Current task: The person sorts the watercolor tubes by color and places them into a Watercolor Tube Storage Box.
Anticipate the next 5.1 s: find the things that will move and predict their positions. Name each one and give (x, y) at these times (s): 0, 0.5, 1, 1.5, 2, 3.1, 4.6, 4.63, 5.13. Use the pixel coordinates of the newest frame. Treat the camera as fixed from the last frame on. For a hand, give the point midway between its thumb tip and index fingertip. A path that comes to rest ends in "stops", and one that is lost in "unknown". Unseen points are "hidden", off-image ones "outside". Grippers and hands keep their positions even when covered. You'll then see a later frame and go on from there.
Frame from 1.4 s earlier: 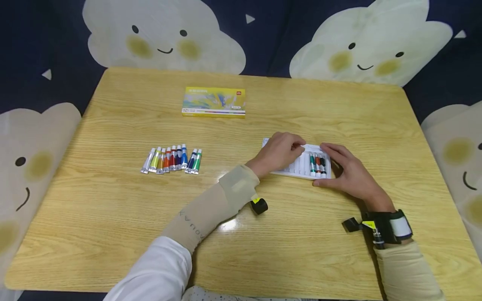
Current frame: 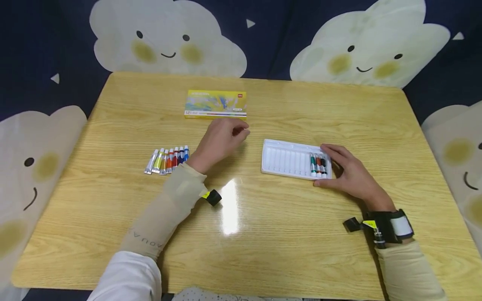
light green paint tube: (199, 163) (199, 163) (199, 163) (199, 163) (199, 164) (205, 166) (232, 151) (234, 151) (245, 160)
left hand: (251, 131) (229, 137) (220, 141) (214, 148) (209, 156) (211, 162) (241, 155) (242, 156) (253, 167)

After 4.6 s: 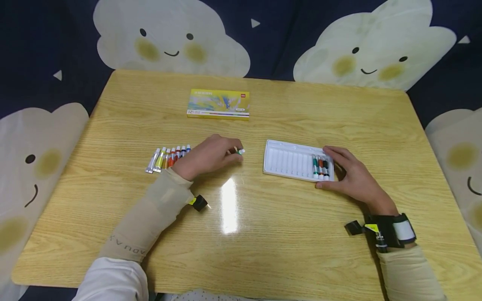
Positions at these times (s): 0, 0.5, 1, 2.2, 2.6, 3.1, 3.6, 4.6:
light green paint tube: (236, 151) (248, 161) (251, 164) (277, 156) (289, 159) (303, 157) (311, 162) (311, 167)
left hand: (245, 157) (256, 168) (261, 156) (285, 148) (296, 147) (310, 147) (318, 150) (316, 157)

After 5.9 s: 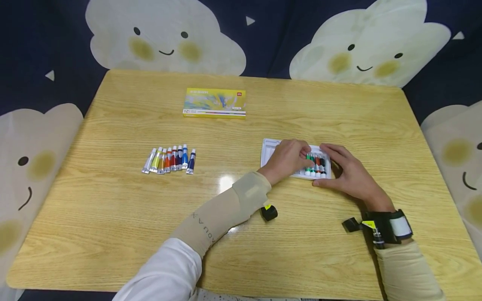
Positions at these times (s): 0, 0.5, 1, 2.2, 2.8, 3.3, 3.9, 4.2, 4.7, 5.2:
left hand: (314, 158) (316, 159) (313, 152) (302, 144) (277, 144) (256, 143) (214, 148) (207, 154) stops

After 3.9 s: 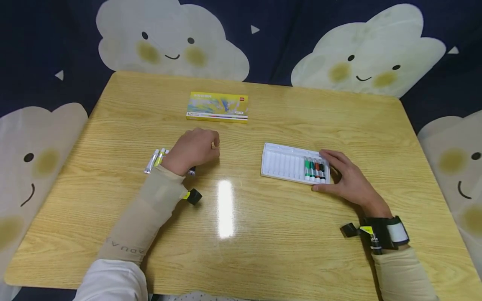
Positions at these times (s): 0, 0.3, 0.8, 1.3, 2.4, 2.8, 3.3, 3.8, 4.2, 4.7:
dark blue paint tube: (192, 169) (192, 169) (194, 165) (193, 165) (200, 165) (208, 159) (215, 164) (219, 162) (224, 162) (227, 156)
left hand: (216, 150) (209, 156) (210, 157) (210, 155) (209, 160) (211, 156) (215, 161) (219, 165) (223, 163) (234, 157)

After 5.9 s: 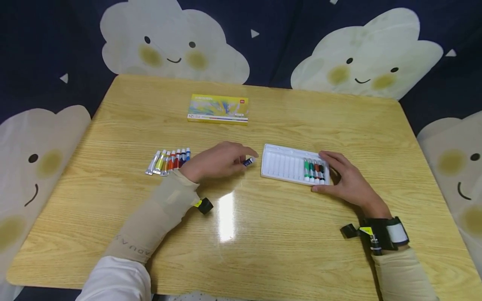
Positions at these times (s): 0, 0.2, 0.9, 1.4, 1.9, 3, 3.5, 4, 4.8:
dark blue paint tube: (246, 163) (254, 164) (284, 159) (295, 157) (302, 162) (303, 166) stops
left hand: (254, 162) (263, 162) (291, 158) (303, 154) (309, 155) (310, 161) stops

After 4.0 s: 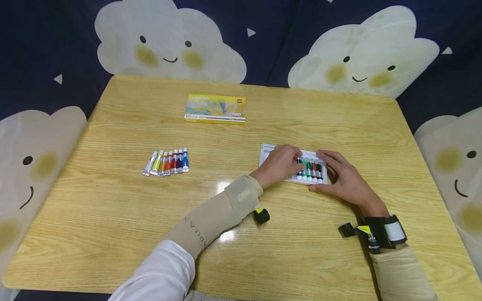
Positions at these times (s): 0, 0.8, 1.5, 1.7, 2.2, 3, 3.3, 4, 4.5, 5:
left hand: (305, 160) (305, 162) (300, 154) (296, 152) (280, 145) (238, 131) (228, 133) (204, 146) (193, 151) (194, 155)

